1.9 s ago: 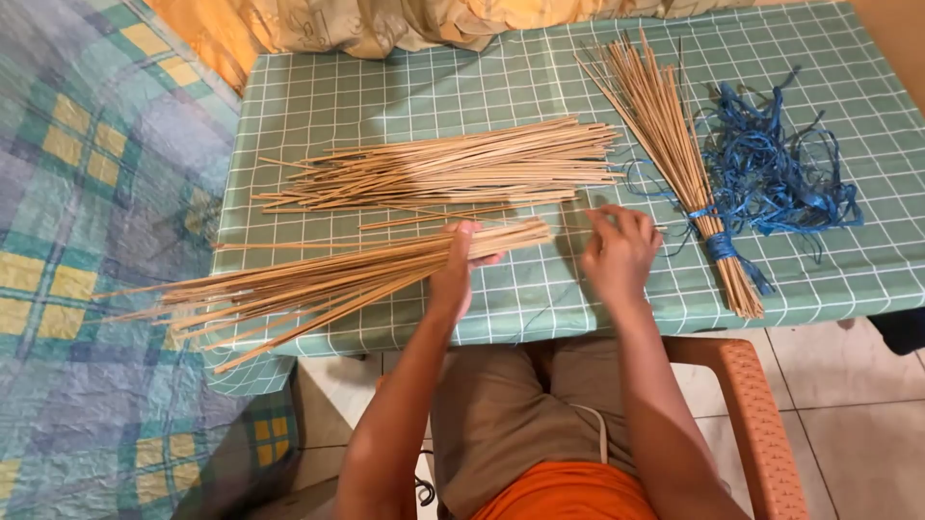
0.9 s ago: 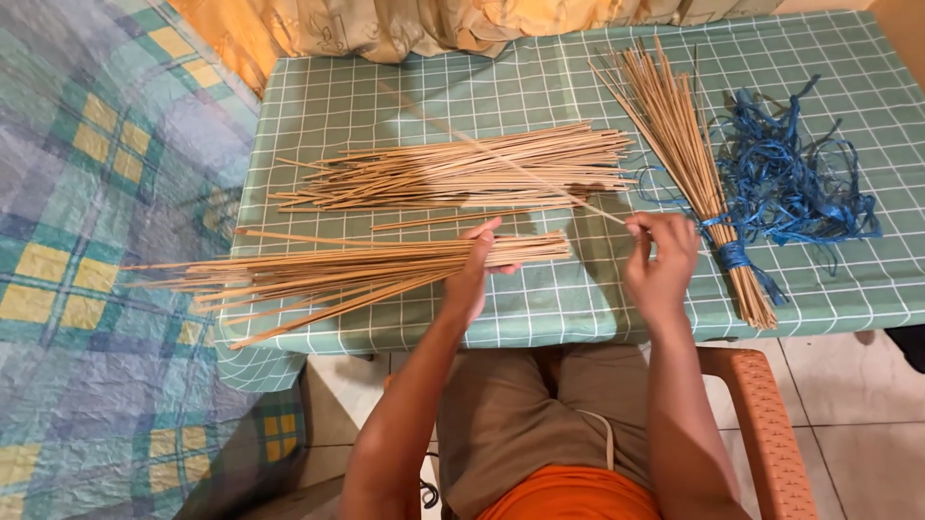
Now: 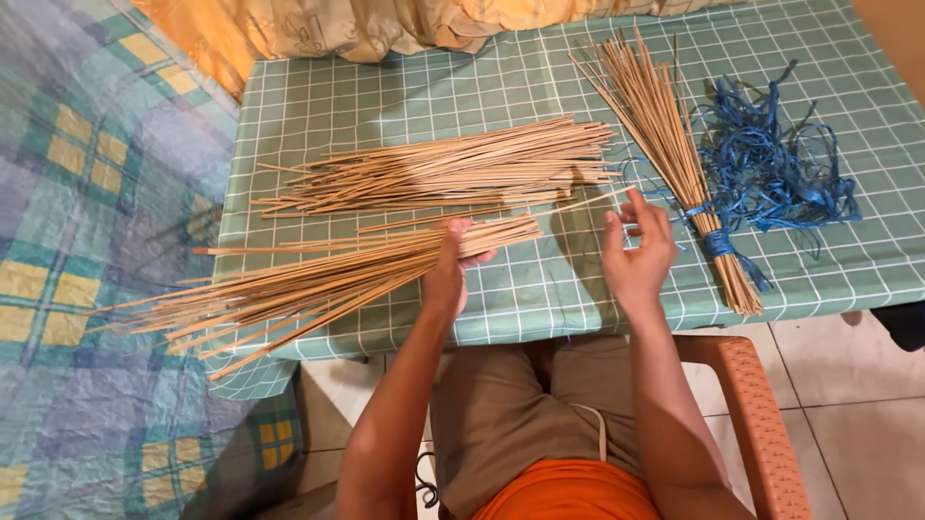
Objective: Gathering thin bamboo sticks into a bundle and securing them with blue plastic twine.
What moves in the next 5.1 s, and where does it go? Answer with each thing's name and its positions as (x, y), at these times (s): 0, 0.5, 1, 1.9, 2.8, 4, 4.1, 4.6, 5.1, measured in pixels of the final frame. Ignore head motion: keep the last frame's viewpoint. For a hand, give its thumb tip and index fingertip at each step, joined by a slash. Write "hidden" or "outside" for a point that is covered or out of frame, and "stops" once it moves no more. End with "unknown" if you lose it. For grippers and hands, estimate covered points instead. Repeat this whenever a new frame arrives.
bundle of thin bamboo sticks: (347, 274) (350, 274) (364, 269) (385, 271) (357, 273) (341, 281) (341, 281) (360, 273) (382, 274)
single thin bamboo stick: (499, 225) (499, 227) (510, 234) (494, 247) hidden hidden hidden hidden hidden
left hand: (455, 229)/(470, 227) (454, 240)/(472, 236) (465, 241)/(481, 236) (487, 244)/(507, 241) (500, 245)/(511, 222) (512, 251)/(527, 233) (511, 251)/(526, 234) (505, 254)/(523, 246) (487, 240)/(504, 233)
right hand: (610, 215)/(629, 194) (609, 225)/(635, 191) (617, 216)/(615, 206) (572, 226)/(608, 215) (524, 261)/(518, 259) (519, 260)/(520, 259) (519, 260)/(521, 261) (539, 255)/(544, 257) (581, 240)/(586, 243)

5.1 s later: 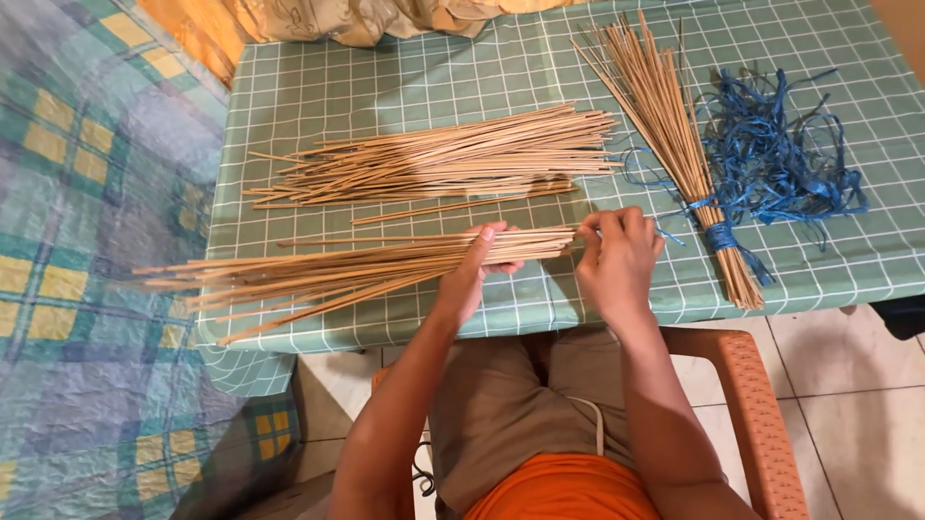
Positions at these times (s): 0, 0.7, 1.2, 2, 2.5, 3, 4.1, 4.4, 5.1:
bundle of thin bamboo sticks: (379, 266) (363, 271) (365, 277) (362, 272) (355, 272) (335, 273) (351, 257) stops
left hand: (487, 231)/(504, 224) (467, 224)/(484, 216) (478, 233)/(493, 226) (476, 224)/(485, 225) (463, 214)/(475, 234) (449, 221)/(441, 192) (453, 225)/(458, 204) (455, 228)/(458, 208) (455, 225)/(462, 211)
right hand: (584, 231)/(589, 235) (612, 211)/(622, 198) (582, 220)/(626, 191) (543, 231)/(549, 211) (556, 213)/(550, 208) (556, 145)/(554, 139) (602, 238)/(627, 205) (586, 237)/(633, 194) (530, 258)/(535, 214)

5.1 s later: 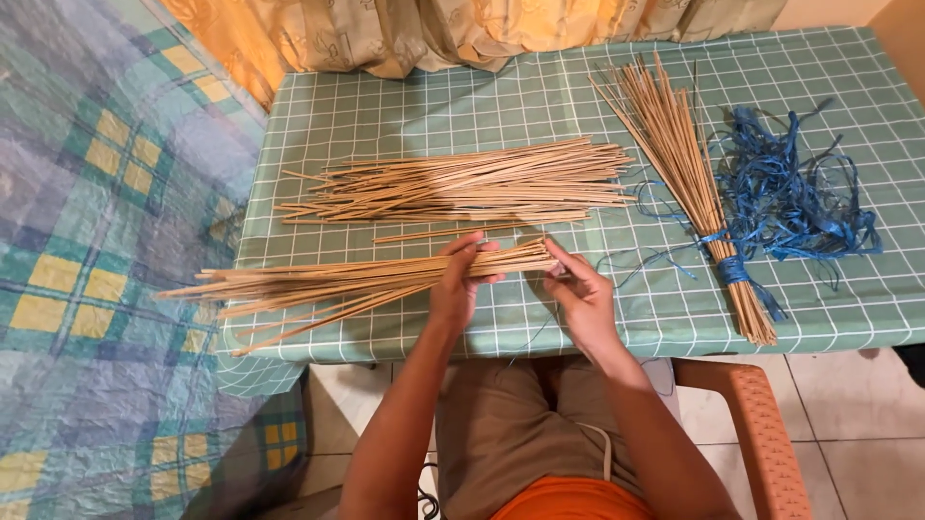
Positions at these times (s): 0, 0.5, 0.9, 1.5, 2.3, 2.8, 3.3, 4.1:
bundle of thin bamboo sticks: (373, 279) (374, 275) (372, 273) (369, 270) (365, 277) (373, 279) (343, 304) (357, 291)
length of blue plastic twine: hidden hidden hidden hidden hidden (787, 127) (719, 21) (564, 281)
left hand: (472, 249)/(479, 236) (473, 249)/(485, 239) (473, 249)/(485, 240) (469, 250)/(476, 235) (469, 263)/(474, 253) (470, 259)/(472, 250) (472, 262)/(481, 250) (501, 266)/(515, 262)
right hand: (543, 285)/(550, 243) (545, 274)/(548, 255) (546, 278)/(551, 263) (720, 200)/(725, 199) (812, 67)/(812, 78) (784, 122)/(781, 128) outside (522, 266)/(506, 259)

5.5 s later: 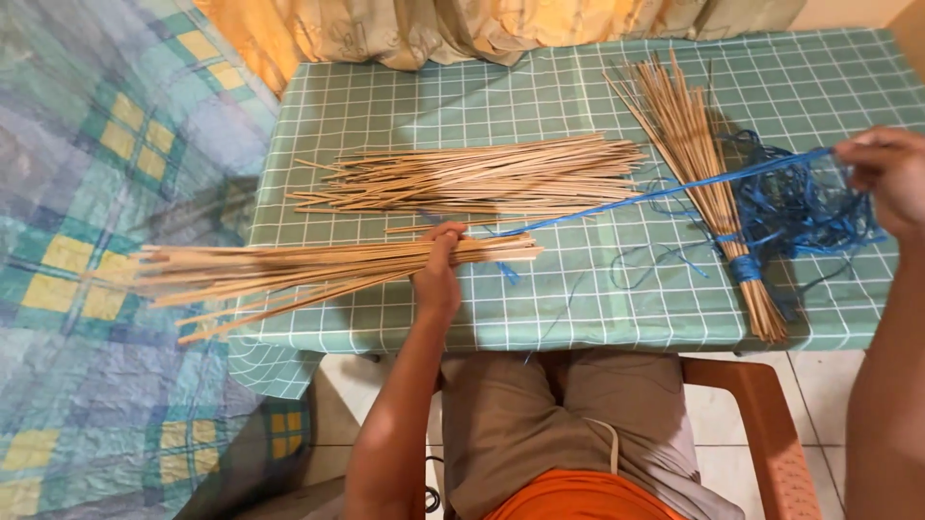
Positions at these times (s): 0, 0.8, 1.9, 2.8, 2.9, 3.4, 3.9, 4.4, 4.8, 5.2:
bundle of thin bamboo sticks: (340, 267) (346, 261) (405, 286) (390, 256) (378, 245) (377, 187) (382, 222) (384, 190) (359, 195) (358, 216)
length of blue plastic twine: (650, 195) (511, 249) (509, 224) (515, 241) (505, 232) (526, 225) (553, 255) (561, 239) (548, 219) (530, 210)
left hand: (452, 237)/(460, 231) (488, 252)/(498, 248) (489, 245)/(501, 241) (486, 235)/(508, 238) (463, 213)/(486, 205) (482, 199)/(505, 221) (530, 230)/(540, 247) (544, 212)/(554, 231) (528, 192)/(540, 205) (509, 179)/(519, 167)
right hand: (837, 144)/(844, 153) (529, 262)/(508, 255) (523, 260)/(527, 262) (547, 255)/(537, 251) (538, 281)/(537, 279) (553, 269)/(539, 241) (576, 239)/(584, 240) (582, 198)/(590, 202) (590, 212)/(594, 210) (576, 268)/(576, 271)

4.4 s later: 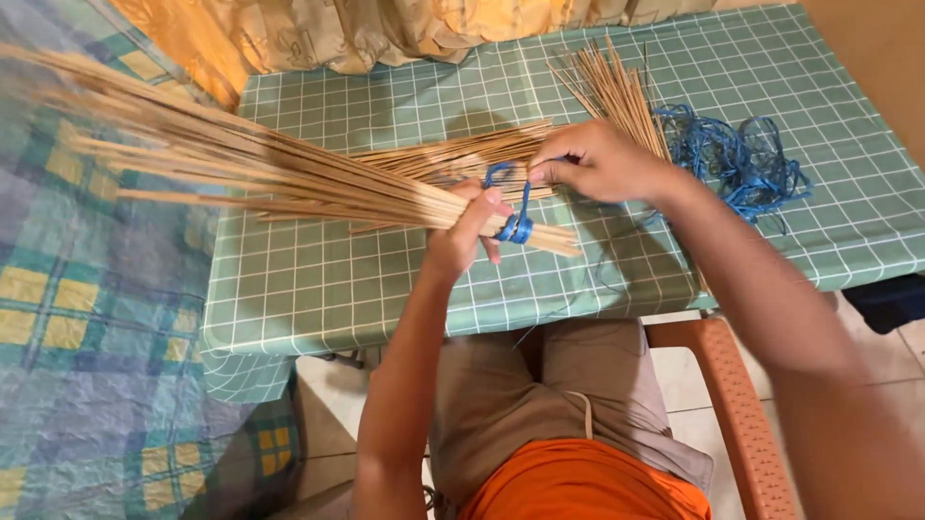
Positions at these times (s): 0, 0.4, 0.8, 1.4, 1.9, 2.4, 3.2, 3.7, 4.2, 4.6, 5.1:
bundle of thin bamboo sticks: (340, 185) (316, 192) (317, 213) (343, 220) (332, 218) (347, 259) (339, 291) (357, 256) (346, 258) (361, 251) (360, 269)
length of blue plastic twine: (516, 217) (502, 200) (483, 192) (520, 217) (505, 226) (494, 229) (494, 237) (495, 248) (501, 255) (504, 260) (482, 253)
left hand: (496, 192)/(508, 210) (479, 175)/(492, 187) (459, 163)/(470, 153) (511, 197)/(523, 206) (504, 206)/(510, 202) (454, 208)/(480, 220) (474, 225)/(493, 225) (459, 233)/(479, 242) (471, 238)/(457, 228) (480, 240)/(478, 243) (469, 247)/(463, 239)
right hand: (531, 176)/(539, 180) (542, 190)/(546, 188) (532, 243)/(533, 246) (555, 199)/(566, 199) (539, 257)/(545, 259) (523, 271)/(527, 283) (513, 231)/(511, 232) (556, 212)/(556, 216) (561, 196)/(585, 195) (523, 229)/(527, 211) (500, 248)/(500, 243)

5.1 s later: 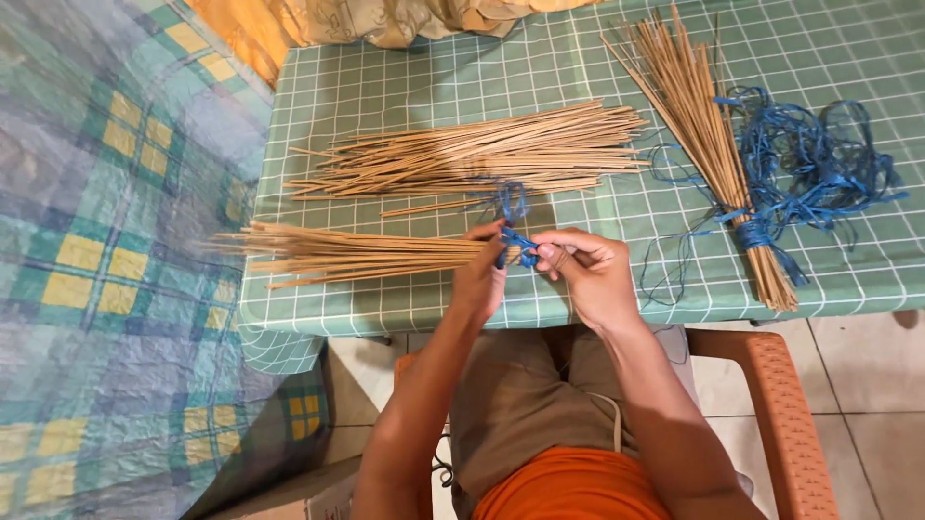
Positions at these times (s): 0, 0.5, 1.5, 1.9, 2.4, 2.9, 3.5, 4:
bundle of thin bamboo sticks: (390, 256) (381, 239) (379, 235) (367, 257) (360, 241) (363, 243) (351, 252) (345, 224)
length of blue plastic twine: (517, 247) (545, 262) (528, 269) (530, 270) (540, 271) (545, 273) (521, 254) (515, 257)
left hand: (503, 238)/(498, 230) (553, 259)/(548, 237) (530, 240)/(531, 232) (547, 251)/(543, 240) (559, 267)/(560, 257) (556, 265)/(556, 257) (486, 226)/(502, 236) (457, 214)/(475, 229)
right hand: (538, 245)/(538, 239) (548, 247)/(571, 221) (538, 259)/(533, 247) (550, 245)/(548, 240) (565, 252)/(548, 244) (558, 262)/(570, 268) (557, 246)/(555, 258) (552, 252)/(573, 271)

